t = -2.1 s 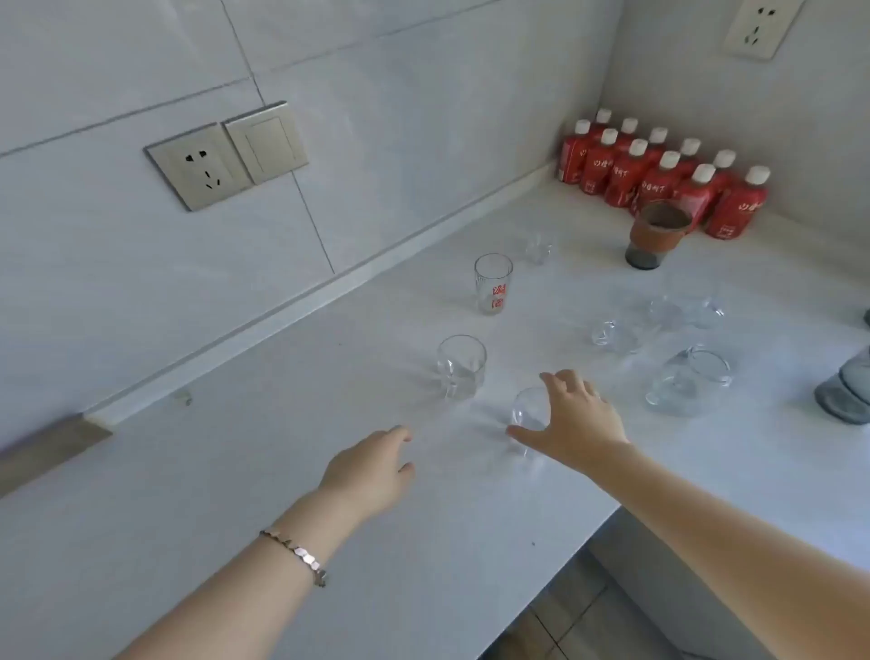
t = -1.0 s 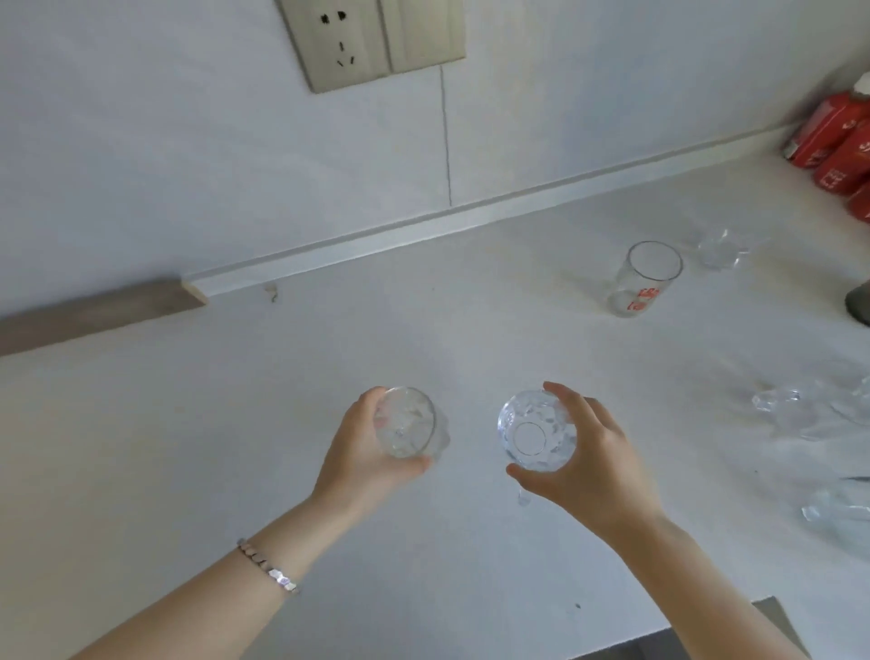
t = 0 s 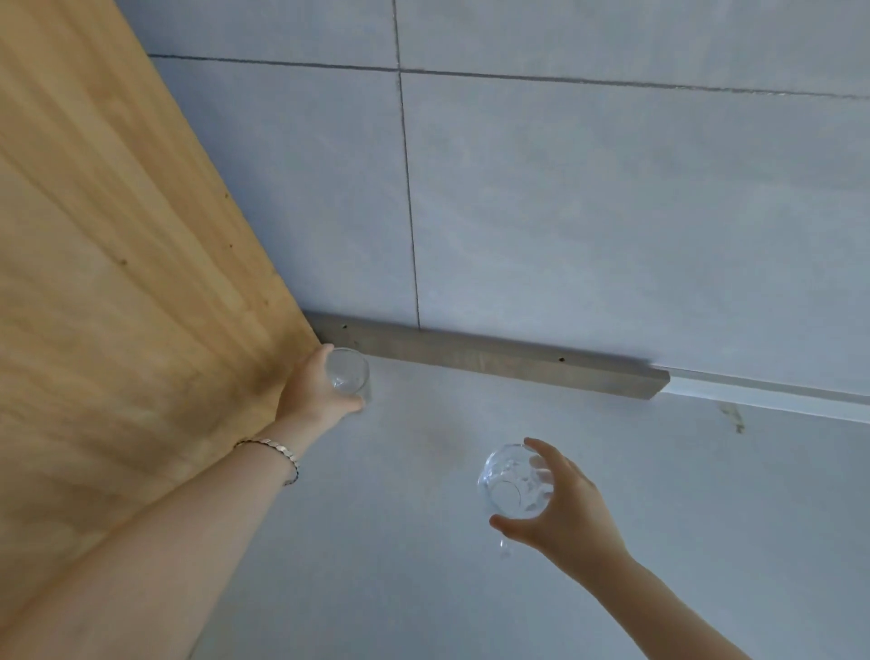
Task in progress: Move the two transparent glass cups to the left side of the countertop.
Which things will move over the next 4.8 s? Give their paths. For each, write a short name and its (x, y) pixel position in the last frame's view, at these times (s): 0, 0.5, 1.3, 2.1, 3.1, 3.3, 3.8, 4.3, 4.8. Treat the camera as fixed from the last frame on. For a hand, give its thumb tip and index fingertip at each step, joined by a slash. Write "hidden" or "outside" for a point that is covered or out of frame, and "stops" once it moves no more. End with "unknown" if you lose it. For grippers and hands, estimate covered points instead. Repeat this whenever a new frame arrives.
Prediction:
clear glass mug: (348, 376) (347, 356) hidden hidden hidden hidden (341, 362) stops
clear patterned glass mug: (517, 482) (399, 362) stops
clear glass mug: outside outside outside outside outside outside outside outside (506, 579)
left hand: (363, 403)/(331, 344) (358, 383)/(329, 327) (714, 583)/(700, 553) outside outside outside outside outside (595, 654)/(485, 549)
right hand: (488, 527)/(519, 440) (377, 382)/(419, 335) outside outside unknown

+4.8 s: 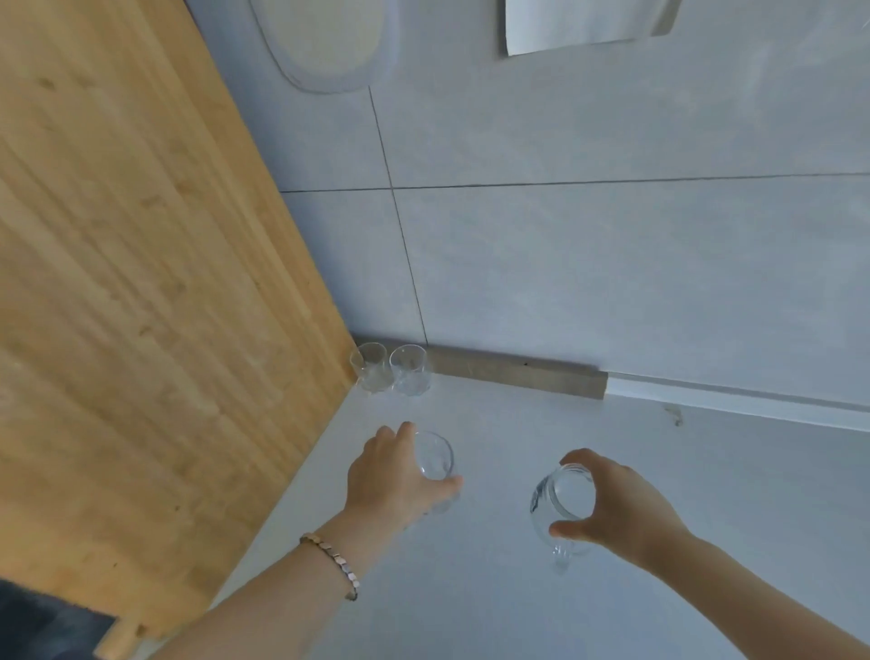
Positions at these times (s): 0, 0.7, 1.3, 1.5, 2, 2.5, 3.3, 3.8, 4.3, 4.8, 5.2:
clear glass mug: (434, 460) (460, 369) (460, 372) (450, 374) stops
glass jar mug with handle: (563, 502) (500, 432) (494, 377) stops
thin clear glass mug: outside outside outside outside outside outside outside outside outside outside (654, 610)
left hand: (462, 478)/(416, 430) (467, 374)/(452, 353) (465, 371)/(453, 341) (441, 389)/(442, 373) (681, 513)/(676, 518) outside outside outside outside outside outside/(404, 630)
right hand: (545, 528)/(554, 463) (477, 439)/(503, 403) (477, 384)/(500, 348) (484, 403)/(515, 372) outside unknown

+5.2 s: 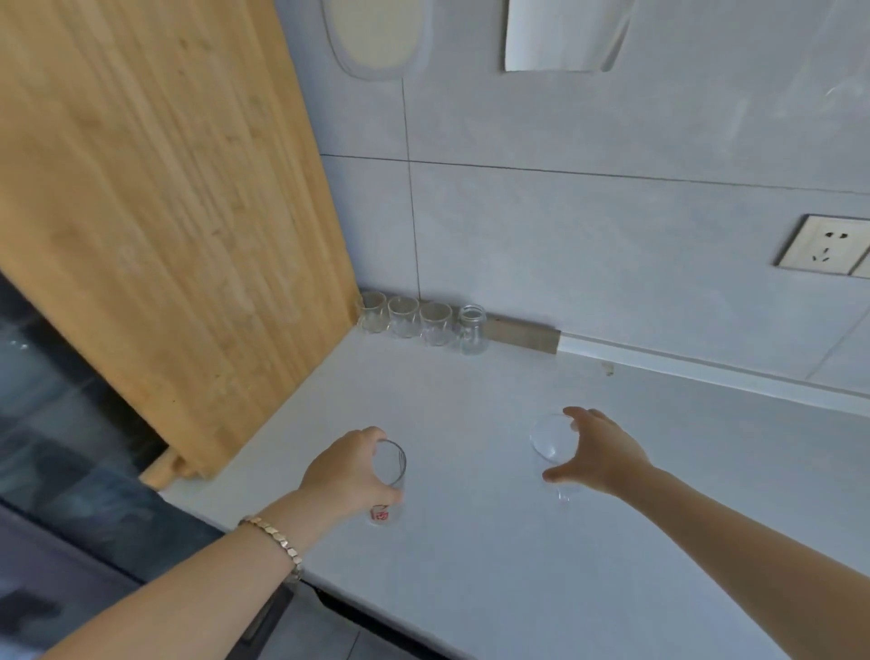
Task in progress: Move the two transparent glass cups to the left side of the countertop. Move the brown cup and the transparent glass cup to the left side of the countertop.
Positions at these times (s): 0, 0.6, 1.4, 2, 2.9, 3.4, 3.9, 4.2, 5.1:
small glass with red lettering: (387, 476) (379, 368) (340, 342) stops
thin clear glass mug: (555, 442) (505, 332) stops
left hand: (401, 492)/(389, 439) (391, 365)/(383, 335) (337, 344)/(341, 321) (364, 339)/(381, 317) outside outside outside outside outside
right hand: (539, 476)/(560, 407) (488, 345)/(519, 323) (471, 386)/(480, 384) (440, 419)/(451, 420) outside outside outside outside outside

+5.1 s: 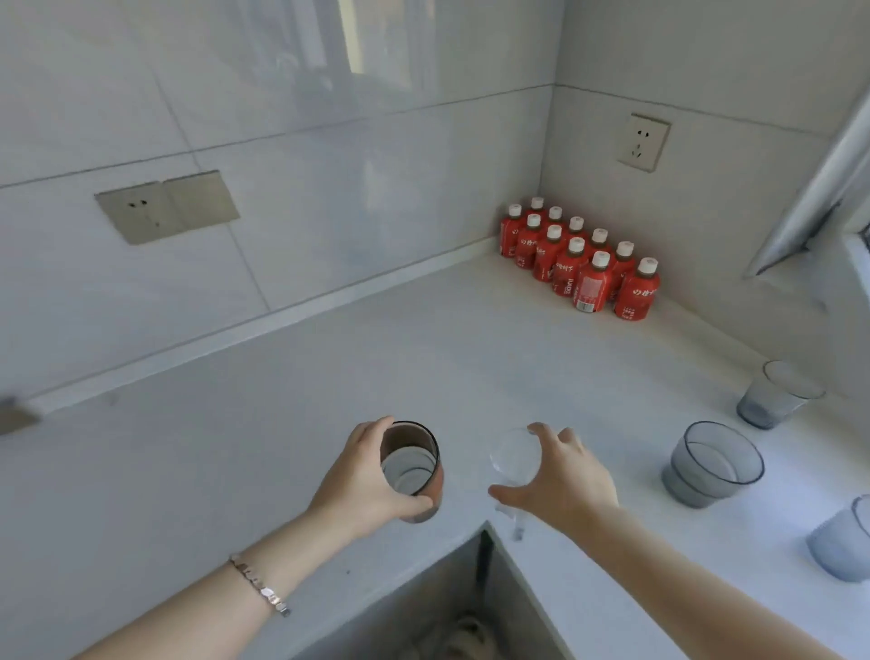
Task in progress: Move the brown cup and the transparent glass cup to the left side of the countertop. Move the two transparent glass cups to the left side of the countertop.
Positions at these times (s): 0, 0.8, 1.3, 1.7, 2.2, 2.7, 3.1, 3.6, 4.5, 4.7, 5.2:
brown cup with orange band: (411, 468) outside outside outside outside outside outside stops
clear glass mug: (515, 465) outside outside outside outside outside stops
left hand: (432, 499)/(398, 414) outside outside outside outside outside outside outside/(8, 524) (616, 500)/(618, 492) (651, 479)/(649, 466) (734, 502)/(726, 428)
right hand: (484, 487)/(521, 421) outside outside outside outside outside outside (73, 544)/(116, 514) outside outside (837, 651)/outside

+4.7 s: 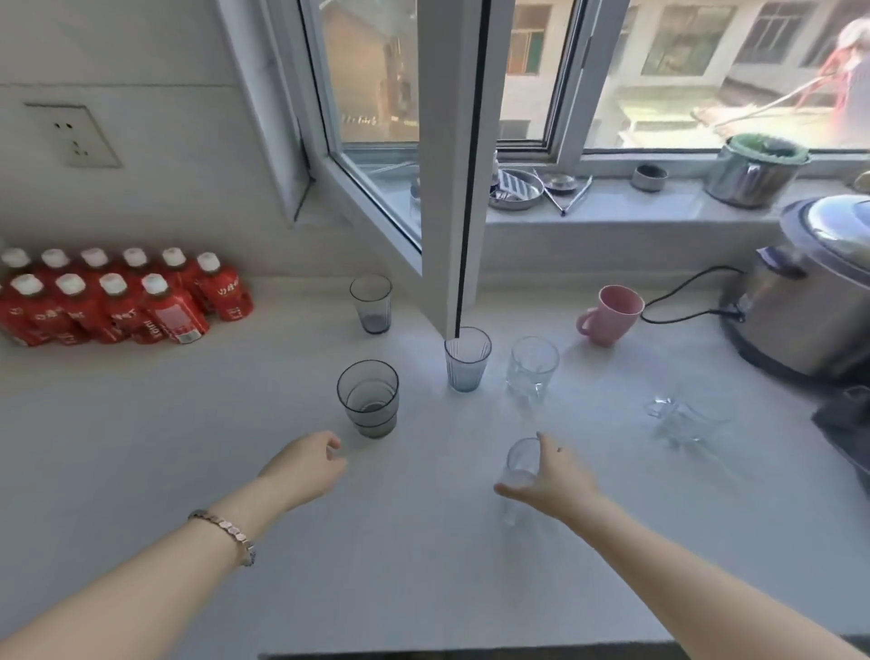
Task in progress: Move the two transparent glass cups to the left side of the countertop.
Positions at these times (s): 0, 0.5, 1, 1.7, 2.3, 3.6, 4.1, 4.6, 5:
smoky grey glass tumbler: (370, 397) (381, 388) (348, 449) hidden hidden hidden hidden hidden hidden
clear glass mug: (523, 471) (523, 436) (458, 404) outside hidden hidden hidden hidden hidden
left hand: (343, 456)/(338, 442) (401, 408)/(363, 356) (380, 470)/(326, 414) unknown
right hand: (494, 485)/(539, 433) (492, 449)/(532, 408) (437, 442)/(442, 376) outside unknown

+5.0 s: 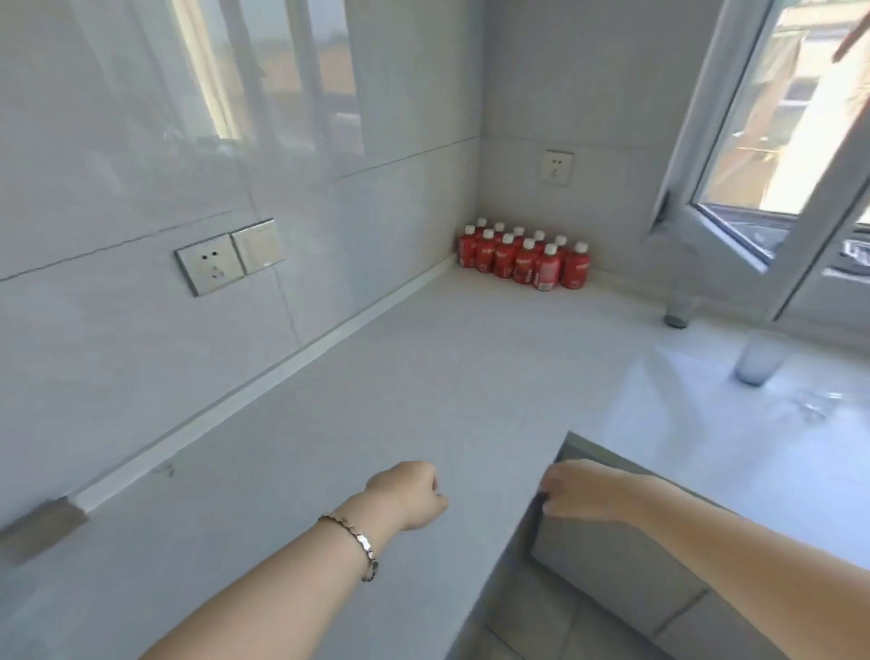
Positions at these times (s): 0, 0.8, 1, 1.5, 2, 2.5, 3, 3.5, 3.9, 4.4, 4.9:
clear glass mug: (820, 399) (820, 399) (820, 399) (820, 399) (831, 403) (748, 429) (460, 655) outside outside outside outside
clear faceted glass mug: outside outside outside outside outside (839, 421) (538, 531) outside outside outside outside
left hand: (438, 495)/(434, 503) (802, 415)/(791, 418) (825, 413)/(815, 417) (846, 393)/(814, 362) outside/(830, 372) (811, 434)/(746, 390) outside/(428, 624) outside outside outside outside
right hand: (541, 503)/(538, 492) outside outside outside outside (862, 432)/(830, 382) (565, 571)/(510, 494) outside/(183, 647) outside outside outside

